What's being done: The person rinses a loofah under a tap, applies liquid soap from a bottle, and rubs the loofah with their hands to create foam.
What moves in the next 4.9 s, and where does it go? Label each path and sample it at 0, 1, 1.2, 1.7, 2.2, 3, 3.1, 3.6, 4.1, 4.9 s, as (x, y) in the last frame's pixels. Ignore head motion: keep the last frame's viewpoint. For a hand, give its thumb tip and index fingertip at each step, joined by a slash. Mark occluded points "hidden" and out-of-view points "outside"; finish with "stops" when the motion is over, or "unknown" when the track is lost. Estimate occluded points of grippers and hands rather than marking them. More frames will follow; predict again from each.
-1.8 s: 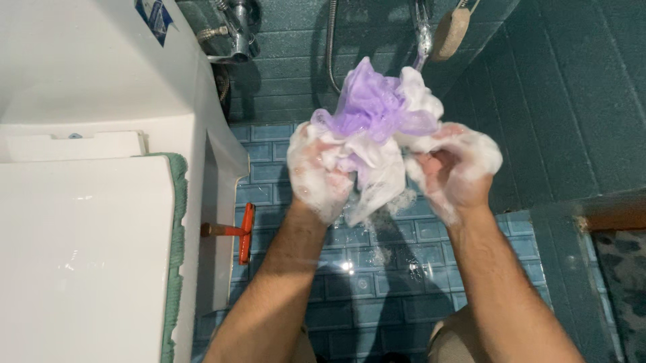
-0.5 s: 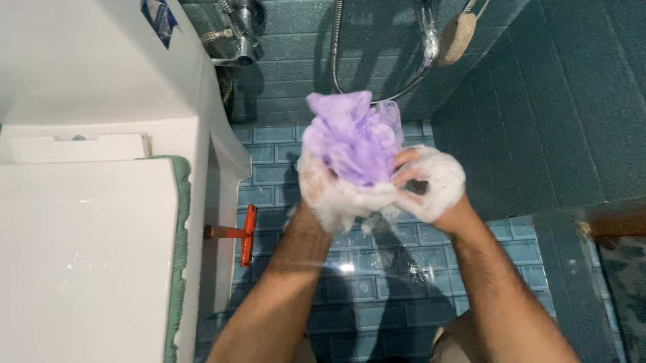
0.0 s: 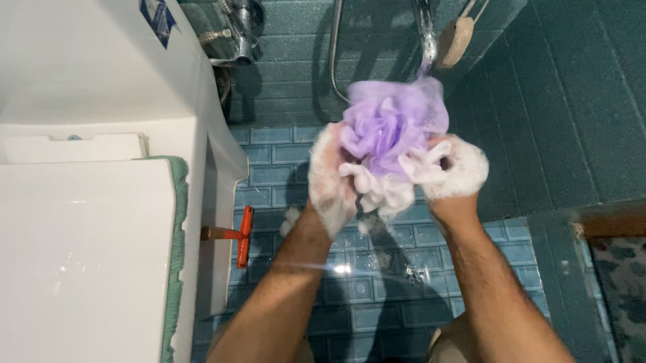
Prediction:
purple and white mesh loofah: (389, 141) (400, 133) (389, 149) (375, 143) (382, 145) (388, 154) (401, 159) (398, 155) (403, 168) (392, 159)
left hand: (354, 135)/(365, 132) (333, 142)/(333, 131) (361, 140)/(367, 127) (335, 131)/(354, 130) (346, 132)/(355, 130) (345, 131)/(334, 118) (381, 153)/(376, 136) (427, 190)/(411, 150) (399, 181)/(393, 150) (402, 166)/(391, 126)
right hand: (408, 155)/(417, 157) (443, 145)/(435, 137) (416, 175)/(421, 150) (431, 146)/(430, 141) (394, 165)/(404, 157) (415, 162)/(411, 131) (413, 171)/(408, 131) (435, 178)/(425, 138) (473, 186)/(452, 172) (400, 173)/(423, 134)

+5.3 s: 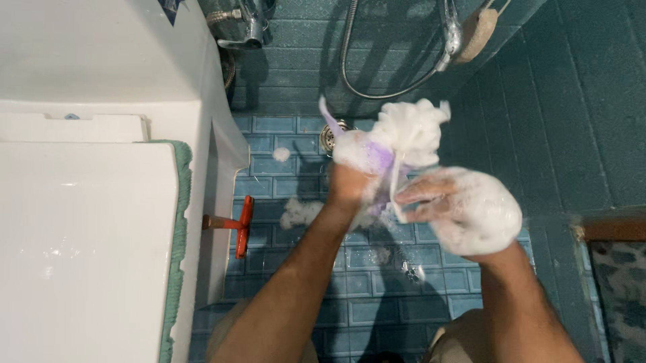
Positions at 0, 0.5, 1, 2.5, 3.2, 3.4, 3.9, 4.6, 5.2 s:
purple and white mesh loofah: (396, 146) (414, 171) (419, 162) (418, 157) (410, 163) (407, 164) (405, 167) (398, 183) (407, 173)
left hand: (405, 162)/(382, 115) (404, 204)/(416, 128) (352, 132)/(347, 120) (377, 143)/(378, 135) (386, 153)/(392, 140) (387, 153)/(394, 140) (386, 150)/(392, 138) (390, 152)/(395, 140) (405, 150)/(402, 123)
right hand: (428, 198)/(422, 193) (407, 191)/(428, 138) (462, 158)/(478, 142) (482, 141)/(482, 144) (450, 168)/(463, 151) (424, 175)/(427, 155) (412, 174)/(411, 160) (406, 195)/(394, 182) (392, 189)/(410, 133)

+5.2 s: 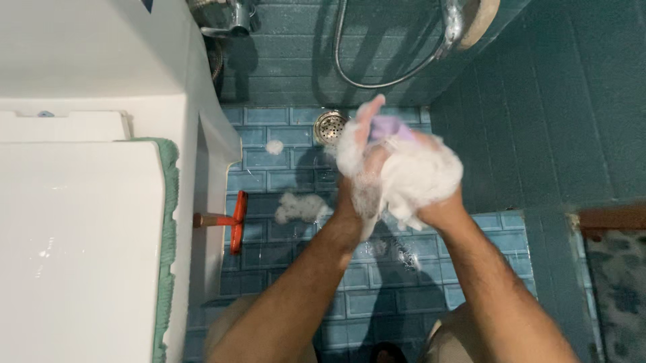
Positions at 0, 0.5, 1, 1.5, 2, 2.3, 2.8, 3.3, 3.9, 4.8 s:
purple and white mesh loofah: (399, 166) (399, 163) (379, 166) (386, 155) (387, 166) (396, 167) (385, 176) (378, 166) (367, 165) (361, 149)
left hand: (397, 143)/(393, 115) (380, 140)/(394, 131) (383, 177)/(389, 144) (356, 132)/(354, 145) (362, 132)/(370, 144) (381, 145)/(393, 152) (369, 138)/(385, 139) (368, 132)/(389, 130) (354, 146)/(374, 144) (336, 123)/(354, 120)
right hand: (384, 183)/(401, 126) (372, 184)/(386, 146) (365, 187)/(368, 151) (400, 197)/(415, 163) (373, 185)/(397, 153) (374, 169)/(390, 142) (358, 190)/(364, 157) (358, 195)/(359, 167) (371, 175)/(371, 151) outside

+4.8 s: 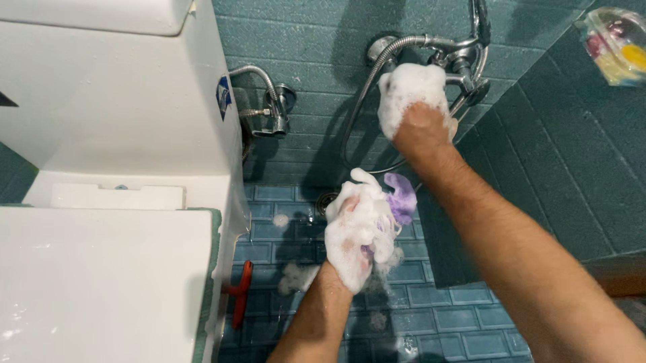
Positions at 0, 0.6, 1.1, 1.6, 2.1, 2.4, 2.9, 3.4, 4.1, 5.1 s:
purple and white mesh loofah: (376, 214) (356, 218) (372, 223) (383, 213) (383, 204) (414, 192) (406, 207) (380, 199) (378, 183) (396, 187)
left hand: (356, 194)/(369, 192) (344, 199)/(349, 199) (385, 237)/(384, 238) (389, 204)/(386, 209) (393, 181)/(393, 186) (427, 162)/(424, 167) (421, 188)/(414, 190) (415, 169)/(411, 159) (376, 155)/(378, 156) (376, 164)/(393, 169)
right hand: (383, 82)/(395, 92) (371, 175)/(365, 184) (369, 152)/(371, 155) (376, 179)/(366, 180) (371, 159)/(368, 166) (425, 183)/(414, 172) (413, 217)/(406, 201) (395, 180)/(379, 173) (400, 168)/(386, 155) (397, 165)/(397, 162)

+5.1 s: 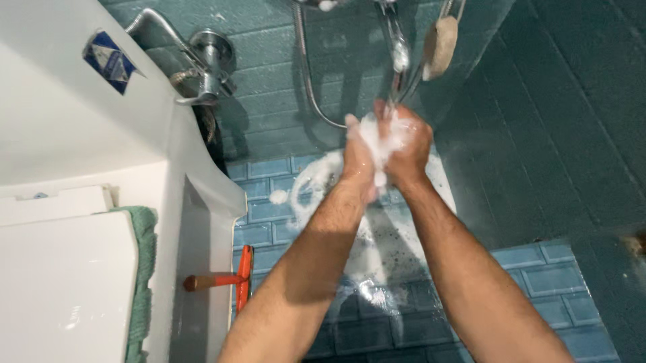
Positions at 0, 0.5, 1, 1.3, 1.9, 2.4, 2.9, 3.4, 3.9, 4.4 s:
purple and white mesh loofah: (382, 141) (380, 133) (358, 126) (364, 131) (357, 129) (364, 147) (387, 134) (346, 134) (375, 115) (405, 136)
left hand: (354, 117)/(379, 119) (356, 115)/(367, 104) (353, 109)/(361, 108) (348, 125)/(357, 113) (348, 104)/(360, 114) (368, 117)/(381, 122) (364, 112)/(385, 109) (332, 110)/(347, 115) (370, 109)/(374, 99) (417, 142)/(413, 121)
right hand: (371, 113)/(375, 109) (399, 103)/(388, 104) (367, 116)/(367, 108) (363, 127)/(370, 116) (369, 118)/(374, 107) (373, 126)/(382, 111) (403, 106)/(388, 109) (352, 127)/(350, 117) (382, 106)/(384, 95) (420, 113)/(381, 111)

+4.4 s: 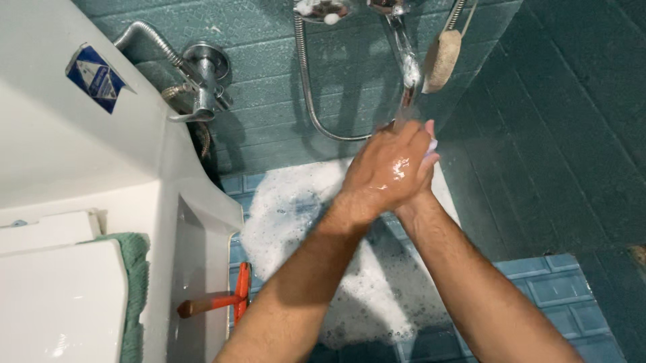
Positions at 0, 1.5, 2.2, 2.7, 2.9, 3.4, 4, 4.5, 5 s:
purple and white mesh loofah: (419, 151) (387, 147) (376, 126) (377, 125) (383, 147) (394, 144) (395, 133) (375, 130) (398, 142)
left hand: (433, 158)/(428, 135) (370, 131)/(375, 127) (369, 133)/(373, 109) (363, 116)/(368, 110) (375, 115)/(381, 123) (380, 122)/(380, 112) (389, 139)/(369, 99) (341, 111)/(353, 102) (362, 130)/(367, 105)
right hand: (433, 127)/(393, 125) (399, 107)/(391, 110) (386, 124)/(397, 102) (385, 129)/(386, 126) (397, 132)/(390, 132) (406, 120)/(387, 120) (396, 129)/(385, 122) (402, 139)/(407, 120) (405, 124)/(406, 99)

